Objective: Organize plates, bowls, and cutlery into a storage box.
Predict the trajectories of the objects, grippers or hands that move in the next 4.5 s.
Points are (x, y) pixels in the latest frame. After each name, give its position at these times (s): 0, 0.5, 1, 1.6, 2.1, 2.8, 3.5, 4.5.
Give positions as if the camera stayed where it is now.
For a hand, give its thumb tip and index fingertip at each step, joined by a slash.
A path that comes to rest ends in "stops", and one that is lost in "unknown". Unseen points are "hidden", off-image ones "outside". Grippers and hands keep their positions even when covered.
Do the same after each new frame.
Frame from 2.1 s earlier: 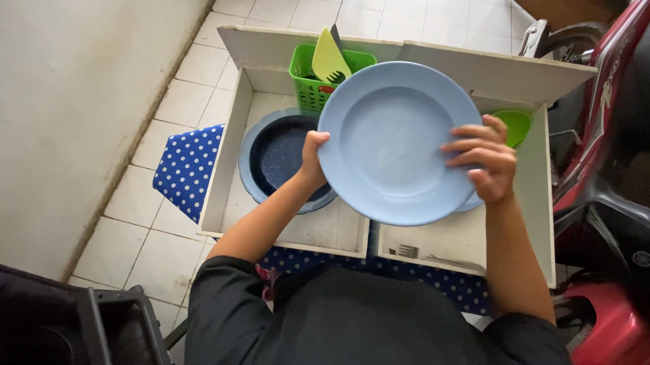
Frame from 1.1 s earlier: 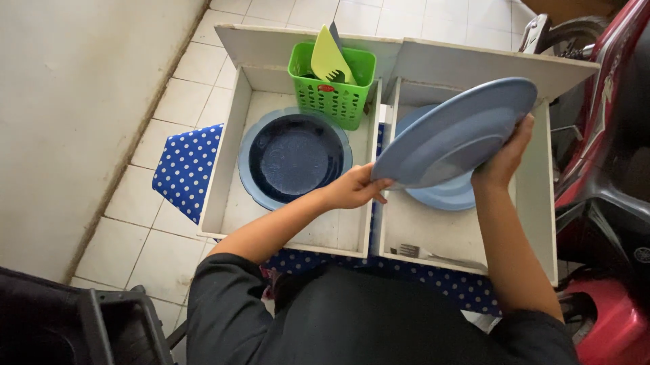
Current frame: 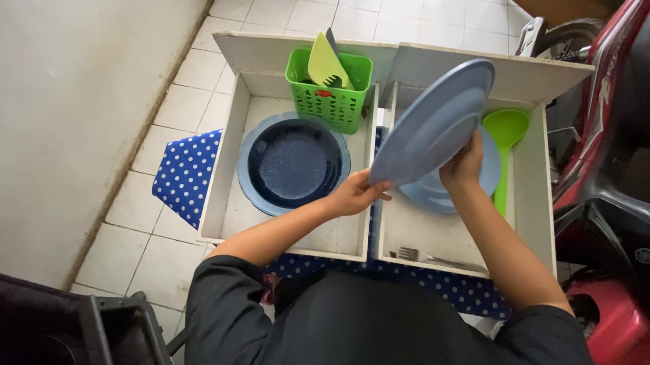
light blue plastic plate: (434, 125) (397, 178) (393, 95) (408, 149) (388, 119) (404, 163) (468, 123) (446, 158)
left hand: (387, 184)/(393, 182) (374, 161)/(370, 171) (356, 148)/(360, 155) (359, 135)/(353, 160) (326, 116)/(329, 151) (383, 164)/(361, 182) (342, 136)/(331, 123) (283, 142)/(270, 123)
right hand: (477, 127)/(459, 118) (438, 131)/(437, 131) (442, 132)/(442, 134) (473, 126)/(470, 112) (439, 143)/(443, 120) (402, 160)/(392, 137) (543, 142)/(542, 125) (414, 215)/(399, 160)

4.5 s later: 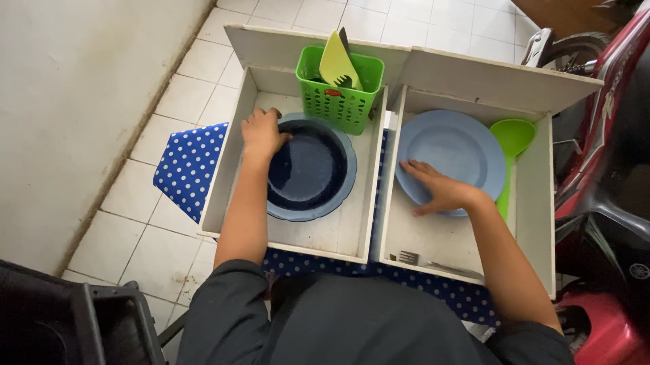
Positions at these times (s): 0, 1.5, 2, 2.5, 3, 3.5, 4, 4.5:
translucent blue glass plate: (301, 167) (309, 149) (414, 156) (419, 166) (410, 163) (415, 173) stops
left hand: (287, 138)/(276, 118) (276, 104)/(267, 102) (355, 121)/(350, 129) (367, 141)/(370, 134) (368, 150)/(376, 133) (378, 153)/(389, 137) (372, 152)/(385, 143) (374, 146)/(387, 139)
right hand: (416, 217)/(404, 161) (410, 211)/(403, 161) (506, 190)/(454, 118) (457, 143)/(463, 123) (382, 173)/(390, 136) (399, 156)/(408, 122) (391, 168)/(397, 132) (386, 177)/(386, 142)

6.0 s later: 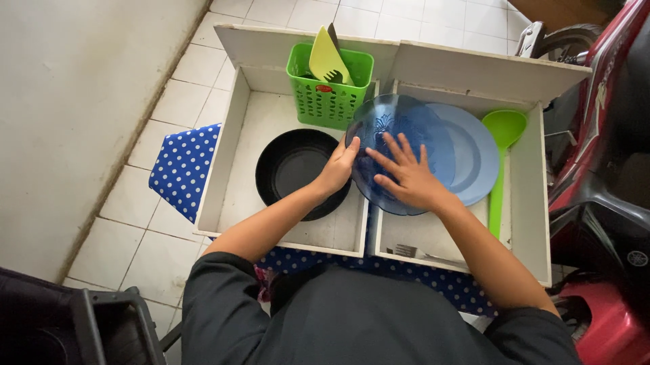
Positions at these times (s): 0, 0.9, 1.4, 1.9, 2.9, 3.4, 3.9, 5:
translucent blue glass plate: (400, 155) (399, 155) (401, 156) (404, 163) (397, 149) (397, 150) (425, 132) (409, 170)
left hand: (353, 136)/(365, 129) (359, 139)/(368, 128) (349, 136)/(363, 130) (358, 139)/(374, 131) (336, 123)/(350, 111) (339, 128)/(349, 124) (362, 141)/(366, 108) (389, 198)/(395, 196)
right hand: (377, 180)/(370, 152) (394, 159)/(402, 129) (369, 188)/(362, 152) (388, 161)/(394, 126) (402, 179)/(395, 158) (381, 202)/(353, 177) (435, 168)/(441, 141) (383, 178)/(370, 158)

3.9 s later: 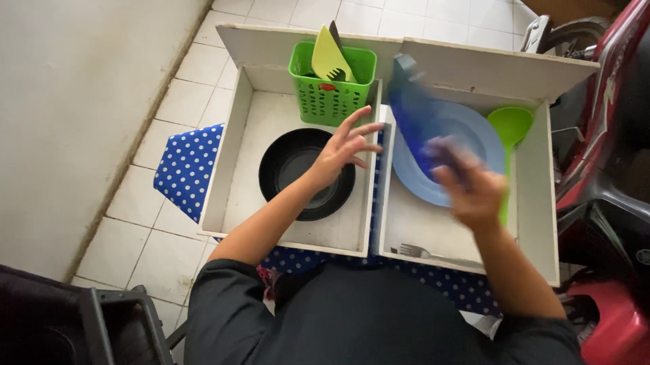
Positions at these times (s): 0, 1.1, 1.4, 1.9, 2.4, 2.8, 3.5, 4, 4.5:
translucent blue glass plate: (427, 130) (410, 169) (407, 168) (390, 122) (394, 160) (394, 134) (397, 148) (395, 150) (390, 150)
left hand: (362, 139)/(366, 106) (391, 197)/(397, 195) (391, 191)/(391, 196) (387, 181)/(392, 180) (365, 142)/(374, 134) (356, 144)/(365, 120) (344, 128)/(376, 142) (359, 127)/(356, 155) (368, 141)/(362, 161)
right hand: (436, 167)/(443, 139) (384, 176)/(371, 156) (426, 139)/(418, 112) (440, 126)/(427, 129) (448, 124)/(443, 135) (462, 122)/(445, 122) (465, 114)/(440, 129) (450, 121)/(442, 116) (369, 191)/(363, 165)

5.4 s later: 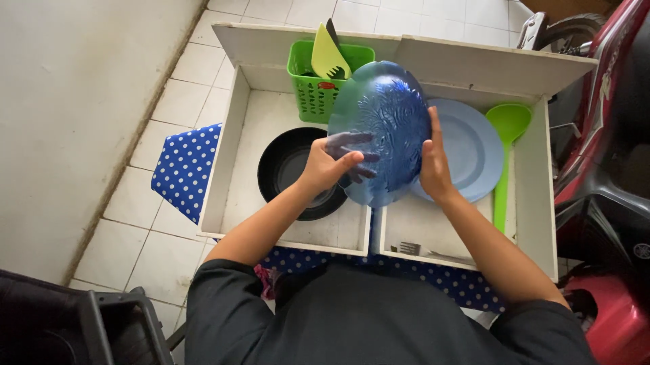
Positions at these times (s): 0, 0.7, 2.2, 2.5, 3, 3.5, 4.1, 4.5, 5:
translucent blue glass plate: (379, 134) (420, 136) (397, 159) (406, 162) (443, 152) stops
black bowl: (305, 173) (305, 173) (305, 173) (305, 173) (305, 173) (316, 159) (374, 144) (408, 158) (416, 152)
left hand: (366, 156)/(365, 141) (354, 137)/(359, 129) (355, 147)/(355, 109) (361, 138)/(363, 113) (303, 150)/(292, 127) (299, 121)/(300, 116) (334, 116)/(336, 111) (363, 138)/(359, 114) (391, 196)/(380, 187)
right hand: (427, 141)/(430, 109) (482, 150)/(484, 127) (403, 150)/(411, 117) (425, 148)/(434, 120) (464, 140)/(478, 117) (476, 134)/(490, 119) (445, 159)/(444, 116) (493, 172)/(460, 170) (481, 172)/(449, 163)

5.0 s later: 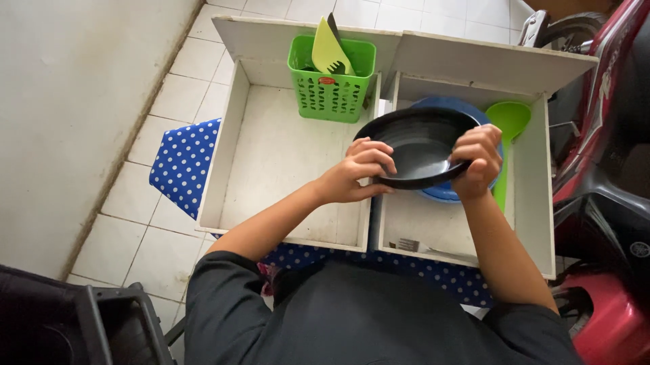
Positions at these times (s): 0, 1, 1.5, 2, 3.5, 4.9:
black bowl: (418, 148) (427, 115) (409, 134) (415, 132) (421, 148) (407, 112)
left hand: (393, 193)/(382, 183) (381, 157)/(364, 114) (381, 176)/(363, 159) (363, 158)/(357, 132) (373, 162)/(357, 142) (361, 131)/(375, 130)
right hand: (483, 168)/(451, 160) (429, 160)/(460, 147) (421, 178)/(426, 156) (481, 159)/(470, 123) (501, 145)/(468, 118) (381, 172)/(371, 160)

